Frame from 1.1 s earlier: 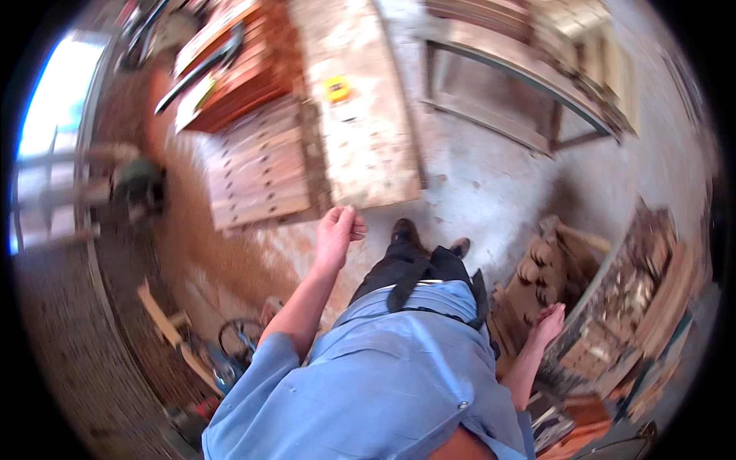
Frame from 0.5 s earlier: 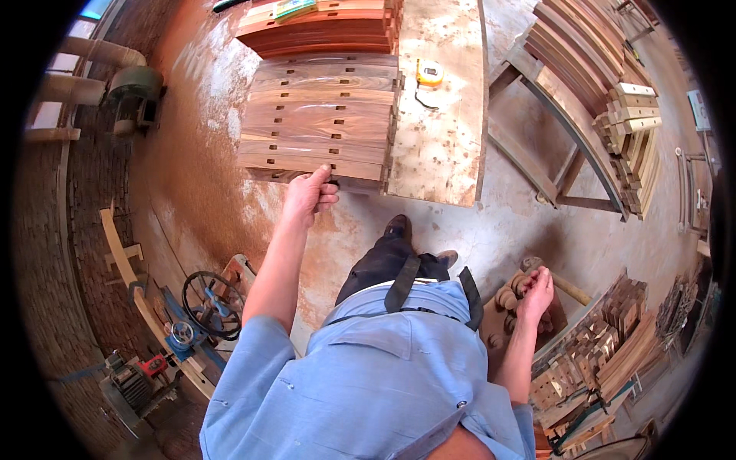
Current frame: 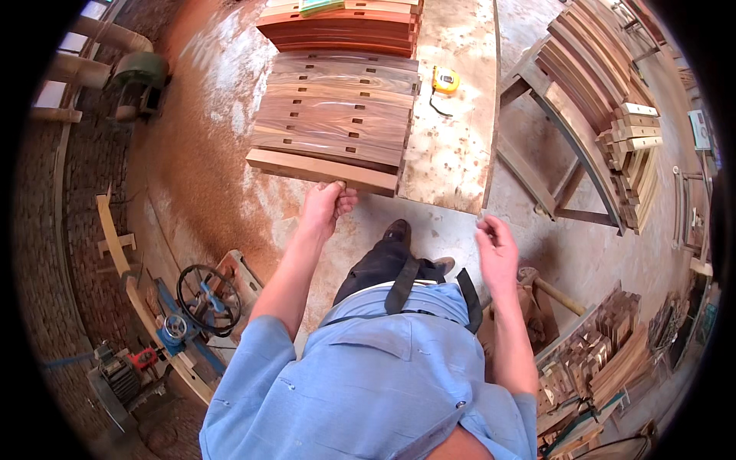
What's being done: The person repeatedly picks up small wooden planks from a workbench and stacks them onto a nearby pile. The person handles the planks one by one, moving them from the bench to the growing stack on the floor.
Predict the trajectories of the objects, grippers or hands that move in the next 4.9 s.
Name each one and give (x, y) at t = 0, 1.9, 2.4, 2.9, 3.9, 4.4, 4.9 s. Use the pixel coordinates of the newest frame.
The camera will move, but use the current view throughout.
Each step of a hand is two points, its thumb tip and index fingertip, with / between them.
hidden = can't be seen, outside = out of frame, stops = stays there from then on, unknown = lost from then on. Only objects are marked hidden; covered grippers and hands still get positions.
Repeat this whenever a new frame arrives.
slotted brown wooden plank: (322, 171) (638, 383) (630, 375) (630, 372) hidden hidden hidden
slotted brown wooden plank: (324, 147) hidden hidden hidden (330, 144) (343, 177) (456, 198)
left hand: (342, 185)/(348, 186) (506, 218)/(499, 215) (492, 230)/(483, 219) (487, 236)/(477, 224) (335, 148)/(337, 161) (365, 197)/(375, 195) (471, 252)/(482, 225)
right hand: (475, 235)/(482, 220) (609, 393)/(604, 401) (607, 387)/(607, 393) (606, 385)/(606, 394) (632, 332)/(632, 328) (544, 272)/(554, 256) (486, 266)/(506, 243)

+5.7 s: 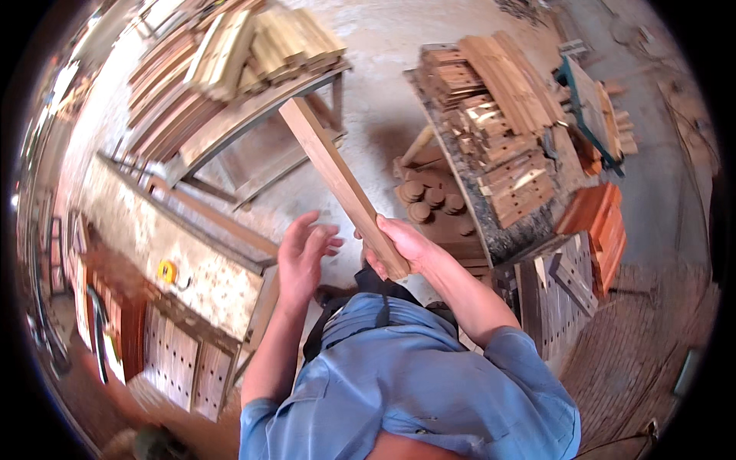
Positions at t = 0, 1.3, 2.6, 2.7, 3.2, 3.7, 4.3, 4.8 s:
slotted brown wooden plank: (343, 186) (531, 64) hidden hidden hidden hidden (536, 75) (536, 75)
slotted brown plank with pale streak: hidden hidden (196, 368) (196, 368) (188, 382) (227, 275) (510, 207) (524, 190)
left hand: (318, 229)/(316, 215) (255, 279)/(255, 278) (202, 389)/(190, 390) (200, 391)/(190, 391) (185, 406)/(184, 407) (191, 332)/(176, 330) (229, 274)/(214, 259) (229, 284)/(209, 273)
right hand: (375, 215)/(359, 237) (535, 103)/(544, 100) (465, 108)/(470, 116) (447, 123)/(452, 129) (319, 234)/(316, 211) (278, 302)/(276, 283) (493, 210)/(496, 212) (513, 186)/(512, 198)

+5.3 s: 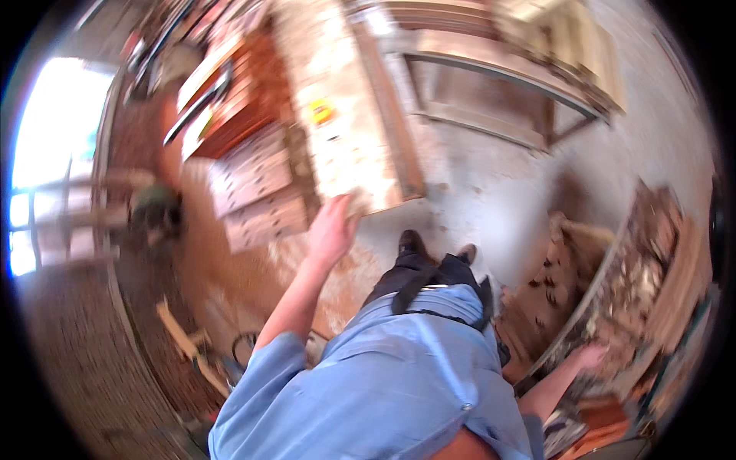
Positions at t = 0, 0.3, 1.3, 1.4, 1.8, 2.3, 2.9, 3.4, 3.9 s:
slotted brown wooden plank: (256, 200) (256, 200) (256, 211) (269, 210) (384, 200) (631, 269) (692, 283) hidden hidden
left hand: (351, 217)/(345, 197) (277, 218)/(267, 208) (226, 225)/(224, 227) (237, 223)/(236, 226) (283, 196)/(265, 178) (381, 208)/(381, 185) (383, 196)/(381, 174) (315, 200)/(310, 182) (243, 212)/(236, 204)
right hand: (601, 343)/(597, 342) (588, 295)/(582, 293) (431, 234)/(440, 211) (364, 242)/(364, 209) (407, 251)/(409, 240) (618, 286)/(609, 281) (677, 299)/(680, 306) (681, 306)/(682, 306) (593, 266)/(593, 267)

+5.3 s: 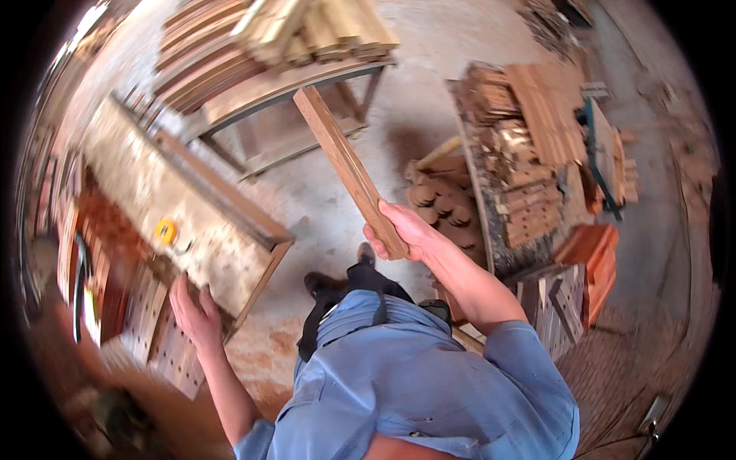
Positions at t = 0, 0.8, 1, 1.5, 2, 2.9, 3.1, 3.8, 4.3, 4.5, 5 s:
slotted brown wooden plank: (351, 172) (547, 108) (548, 107) hidden hidden hidden hidden hidden hidden hidden hidden
slotted brown wooden plank: (155, 317) (155, 317) (155, 317) (155, 317) (165, 325) (166, 316) (197, 295) (432, 144) (533, 102) (538, 105) hidden
left hand: (200, 288)/(181, 272) (225, 264)/(210, 248) (220, 269)/(203, 256) (204, 339)/(190, 332) (165, 355)/(154, 350) (151, 350)/(148, 352) (173, 320)/(170, 322) (236, 251)/(222, 234) (232, 243)/(220, 227) (228, 244)/(216, 230) (220, 324)/(205, 313)
right hand: (379, 201)/(368, 217) (551, 139)/(559, 142) (555, 141)/(563, 142) (533, 141)/(537, 141) (424, 180)/(429, 180) (313, 250)/(306, 223) (267, 280)/(246, 252) (455, 172)/(439, 185) (545, 136)/(553, 141) (550, 139)/(558, 141) (538, 132)/(545, 132)

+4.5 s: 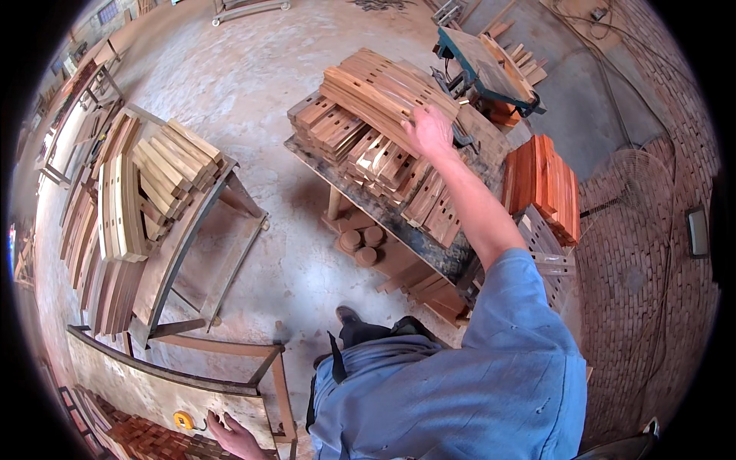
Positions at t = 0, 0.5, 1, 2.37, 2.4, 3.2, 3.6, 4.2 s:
slotted brown wooden plank: outside outside outside (245, 454) (246, 454) (295, 268) (353, 118) (406, 65)
left hand: (223, 417)/(208, 413) outside outside (261, 455)/(253, 454) (264, 452)/(256, 450) (267, 409)/(256, 402) (257, 402)/(245, 394) (261, 410)/(248, 407)
right hand: (404, 124)/(415, 119) (389, 128)/(397, 120) (316, 264)/(319, 253) (285, 427)/(258, 418) (286, 433)/(259, 423) (328, 282)/(324, 301) (391, 161)/(405, 160) (433, 90)/(442, 83)

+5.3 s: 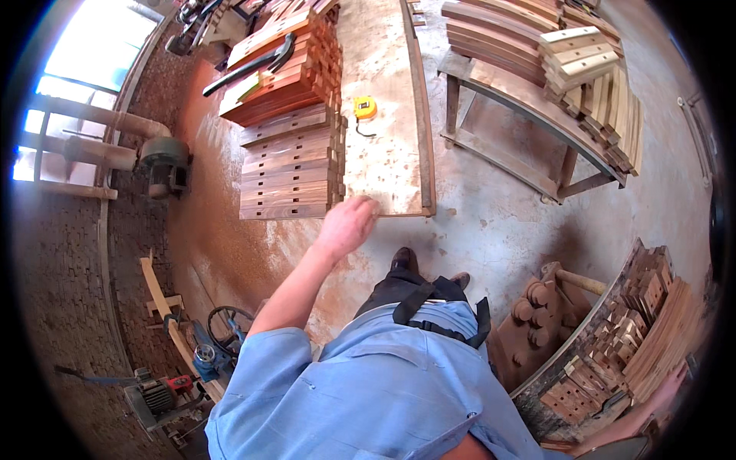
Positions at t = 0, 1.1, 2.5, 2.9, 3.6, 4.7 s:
slotted brown wooden plank: (284, 130) (295, 126) (681, 352) (678, 351) hidden hidden
left hand: (372, 216)/(373, 204) (265, 140)/(263, 133) (423, 181)/(422, 155) (436, 187)/(434, 158) (375, 189)/(376, 168) (276, 133)/(275, 121)

